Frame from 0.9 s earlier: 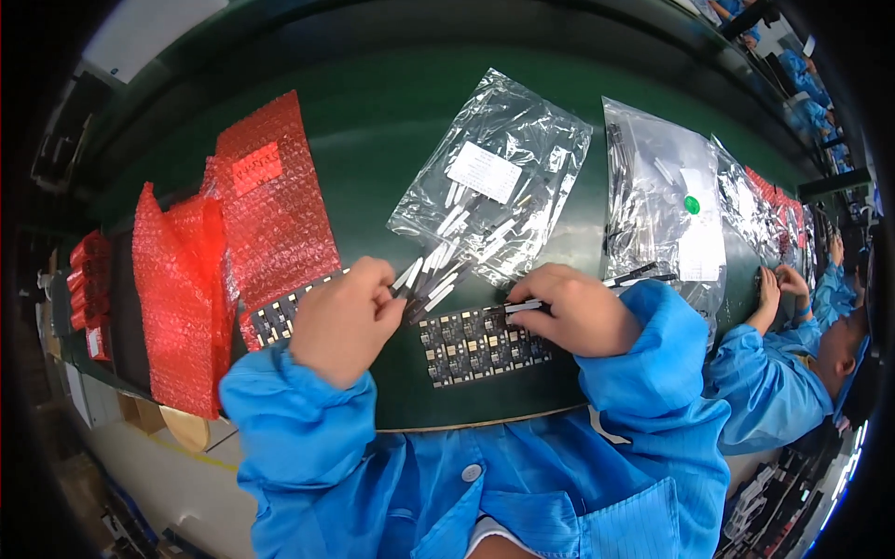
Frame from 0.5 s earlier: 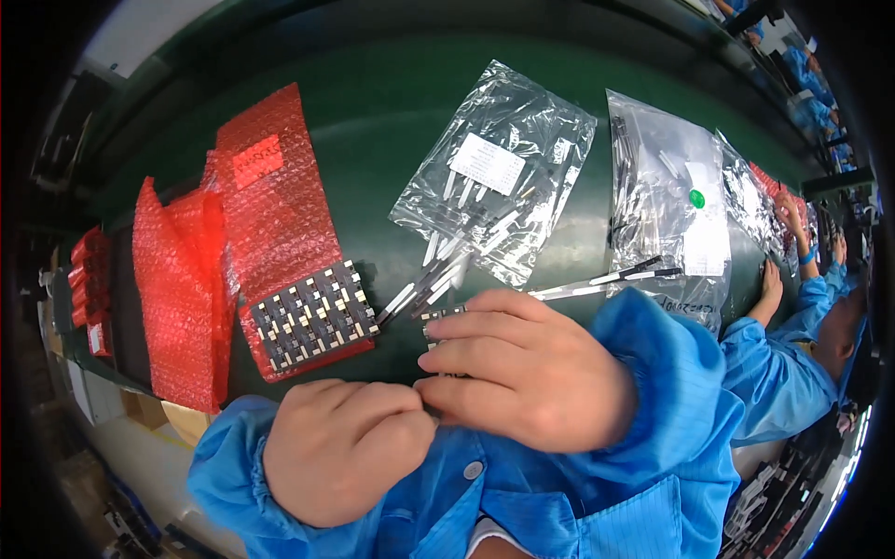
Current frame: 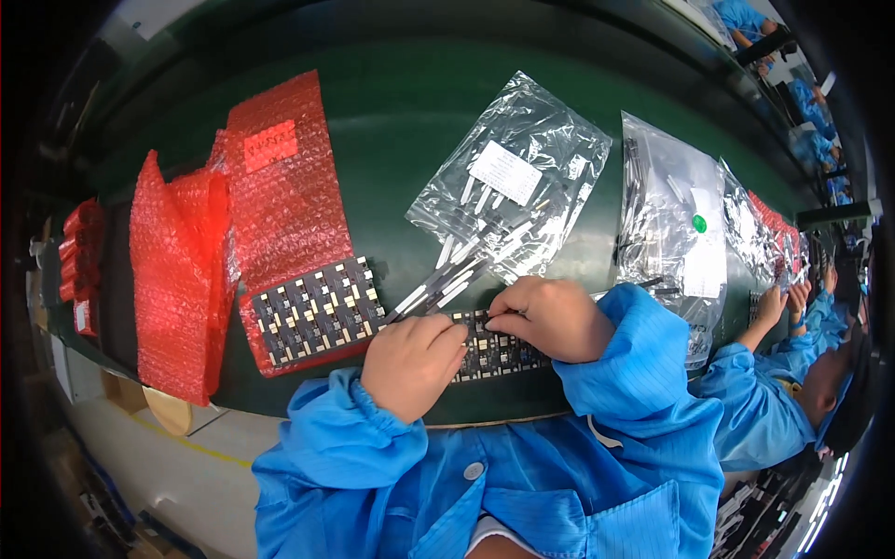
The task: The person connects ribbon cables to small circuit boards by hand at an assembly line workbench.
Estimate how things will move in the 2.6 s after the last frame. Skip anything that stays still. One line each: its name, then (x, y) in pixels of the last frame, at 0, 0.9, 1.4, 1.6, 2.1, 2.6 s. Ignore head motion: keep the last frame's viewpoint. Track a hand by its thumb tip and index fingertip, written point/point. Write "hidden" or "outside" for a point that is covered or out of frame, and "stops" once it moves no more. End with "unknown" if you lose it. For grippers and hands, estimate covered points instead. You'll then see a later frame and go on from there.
black and white ribbon cable: (478, 320) (471, 317) (469, 319) (470, 317) (465, 317) (525, 309)
left hand: (459, 352)/(460, 335) (460, 346)/(464, 332) (463, 347)/(470, 326) (462, 347)/(470, 326) (446, 345)/(457, 325) (391, 311)/(397, 288)
right hand: (494, 327)/(497, 315) (481, 320)/(493, 314) (482, 319)/(494, 314) (481, 319)/(493, 313) (480, 324)/(494, 318) (522, 322)/(528, 297)

